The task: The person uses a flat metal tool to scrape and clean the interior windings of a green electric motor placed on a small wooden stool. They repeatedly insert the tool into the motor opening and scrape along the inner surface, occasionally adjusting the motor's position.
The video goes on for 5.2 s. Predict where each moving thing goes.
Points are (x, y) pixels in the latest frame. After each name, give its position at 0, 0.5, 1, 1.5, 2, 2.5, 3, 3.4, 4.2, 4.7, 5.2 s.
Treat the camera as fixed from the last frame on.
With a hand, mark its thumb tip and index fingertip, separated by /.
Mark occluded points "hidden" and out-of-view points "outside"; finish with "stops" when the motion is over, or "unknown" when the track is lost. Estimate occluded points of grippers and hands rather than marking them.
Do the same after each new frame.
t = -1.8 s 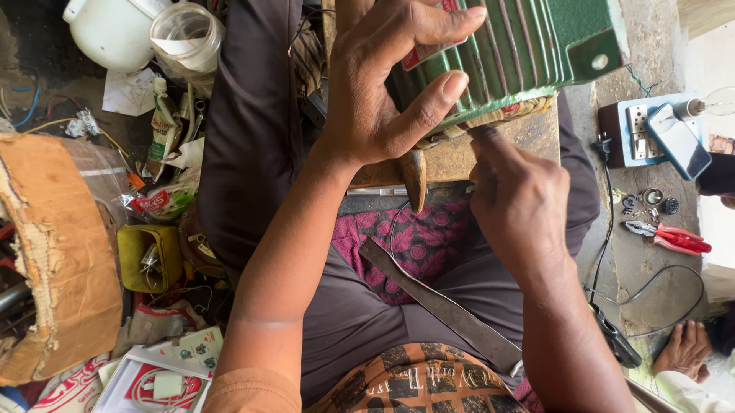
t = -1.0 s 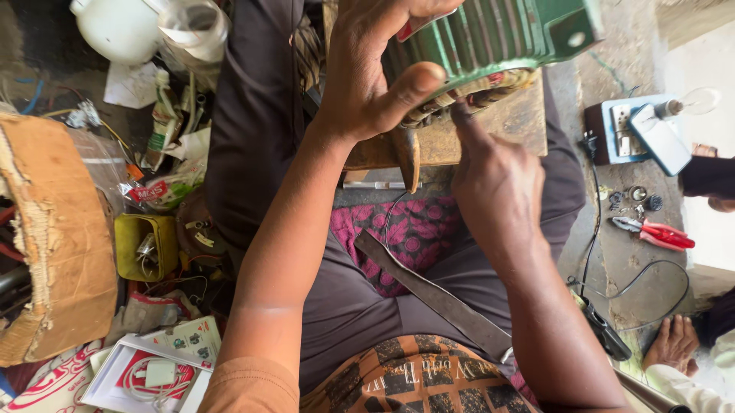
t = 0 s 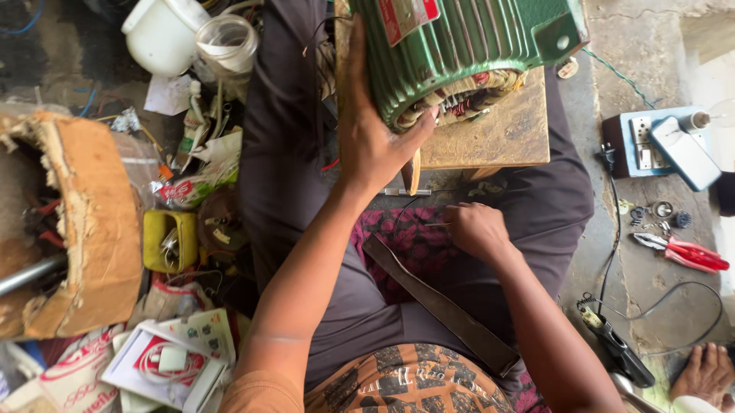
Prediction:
green electric motor: (457, 52) (466, 28) (478, 30) stops
long flat metal blade: (439, 305) (439, 305) (460, 324) (486, 317) (498, 254) (515, 250) (506, 244) (509, 245) (515, 251) (507, 251) (507, 256)
short shiny metal rod: (400, 192) (385, 199) (426, 280) (498, 332) (501, 216) (568, 172) (501, 148) (536, 118) (552, 123) (548, 128) (553, 118)
thin wire pick: (436, 224) (438, 231) (439, 238) stops
left hand: (434, 102)/(360, 29) (435, 113)/(369, 19) (411, 307)/(402, 278) (456, 337)/(487, 331) (489, 250)/(507, 253) (499, 224)/(514, 248) (490, 220)/(505, 256) (493, 221)/(512, 246) (502, 229)/(517, 261) (499, 220)/(516, 240) (494, 233)/(512, 269)
right hand: (449, 223)/(447, 217) (395, 200)/(387, 188) (417, 283)/(423, 270) (484, 318)/(492, 313) (505, 224)/(519, 208) (616, 176)/(602, 154) (564, 148)/(517, 129) (577, 141)/(543, 129) (593, 146)/(563, 127) (608, 137)/(587, 122) (615, 139)/(589, 122)

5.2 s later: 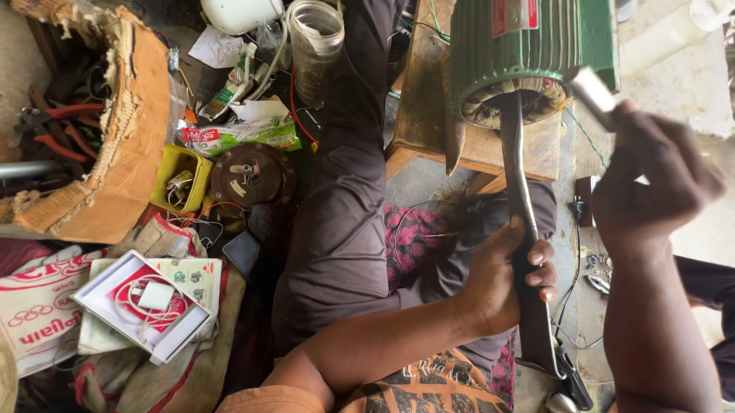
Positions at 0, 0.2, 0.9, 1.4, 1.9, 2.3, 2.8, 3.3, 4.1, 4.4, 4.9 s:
long flat metal blade: (524, 229) (525, 236) (524, 235) (534, 219) (544, 297) (506, 316) (476, 328) (495, 335) stops
short shiny metal rod: (597, 99) (526, 120) (538, 129) (570, 108) (535, 246) (449, 246) (408, 239) (392, 237) stops
left hand: (511, 216)/(522, 248) (514, 219)/(525, 244) (515, 213)/(527, 232) (507, 197)/(522, 222) (509, 322)/(517, 323) (458, 322)/(428, 332) (447, 307)/(410, 314) (438, 259)/(421, 278) (497, 189)/(471, 147) (500, 166)/(470, 120) (503, 195)/(477, 186)
right hand: (626, 135)/(614, 115) (569, 133)/(562, 124) (567, 135)/(554, 127) (593, 145)/(569, 124) (519, 264)/(538, 228) (438, 269)/(444, 246) (405, 259)/(413, 236) (398, 265)/(397, 236) (389, 267)/(398, 234) stops

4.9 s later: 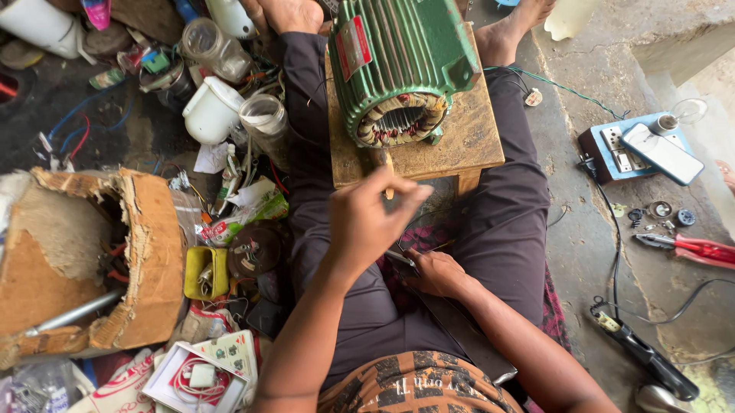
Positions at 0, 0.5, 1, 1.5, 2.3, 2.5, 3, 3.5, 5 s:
green electric motor: (397, 71) (397, 71) (397, 71) (397, 71) (400, 68) (408, 60) (393, 86) (441, 52) (381, 85)
short shiny metal rod: (402, 259) (399, 254) (409, 251) (441, 258) (455, 100) (483, 68) (448, 147) outside (432, 249)
left hand: (420, 195)/(400, 195) (393, 262)/(340, 232) (392, 260)/(338, 232) (348, 235)/(296, 209) (313, 6)/(337, 49) (327, 24)/(343, 69) (330, 64)/(348, 72) (522, 50)/(520, 73) (314, 131)/(324, 94)
right hand: (406, 282)/(408, 251) (407, 269)/(411, 250) (412, 259)/(411, 242) (428, 241)/(444, 250) (459, 101)/(462, 59) (473, 79)/(483, 45) (411, 141)/(443, 106) outside (419, 249)/(417, 242)

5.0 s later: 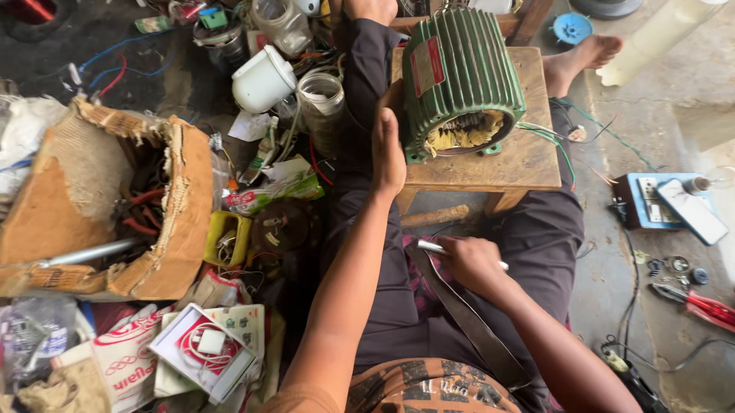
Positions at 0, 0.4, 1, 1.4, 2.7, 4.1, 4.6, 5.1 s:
green electric motor: (459, 83) (457, 81) (470, 83) (463, 80) (439, 97) hidden hidden hidden
short shiny metal rod: (457, 254) (422, 242) (435, 247) stops
tapered wooden stick: (435, 216) (435, 216) (457, 228) (543, 174) (506, 149) (517, 153) (501, 148) (509, 151)
left hand: (386, 115)/(394, 82) (394, 129)/(396, 80) (386, 116)/(402, 80) (383, 115)/(399, 80) (363, 27)/(395, 37) unknown
right hand: (446, 251)/(444, 244) (425, 233)/(423, 223) (474, 248)/(469, 229) (538, 211)/(552, 178) (493, 161)/(510, 125) (491, 165)/(554, 134) (486, 163)/(529, 138) (461, 240)/(468, 227)

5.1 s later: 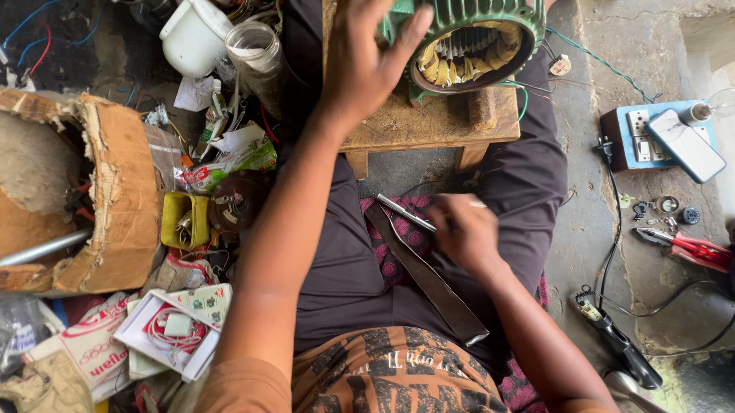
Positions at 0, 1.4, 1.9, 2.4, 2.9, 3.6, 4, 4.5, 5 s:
green electric motor: hidden (459, 12) (458, 31) stops
long flat metal blade: (425, 275) (453, 285) (490, 185) (490, 161) (485, 151) (492, 154) (492, 155) (492, 154) (499, 175)
short shiny metal rod: (408, 213) (430, 235) (512, 112) (506, 77) (512, 71) (503, 101) (502, 101) (502, 98) (507, 118)
right hand: (436, 208)/(442, 195) (426, 262)/(427, 236) (478, 158)/(489, 111) (480, 113)/(492, 80) (477, 107)/(483, 85) (507, 123)/(517, 87) (507, 118)/(517, 85) (508, 119)/(518, 83) (509, 138)/(521, 106)

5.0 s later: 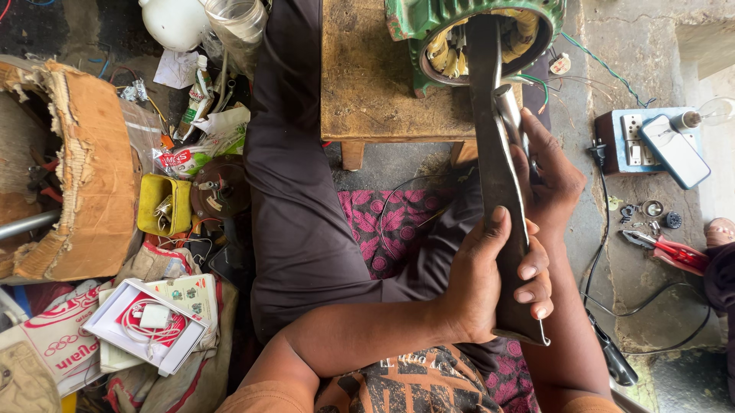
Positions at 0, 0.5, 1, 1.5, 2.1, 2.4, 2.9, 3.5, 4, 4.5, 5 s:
short shiny metal rod: (513, 124) (509, 115) (510, 114) (510, 113) (512, 112) (519, 101) (510, 103) (515, 102) stops
left hand: (492, 207)/(525, 237) (490, 200)/(521, 229) stops
right hand: (515, 144)/(529, 112) (509, 137)/(525, 104) (512, 135)/(526, 102) (512, 135)/(527, 102) (515, 133)/(530, 101) (532, 125)/(550, 86) (512, 121)/(526, 90) stops

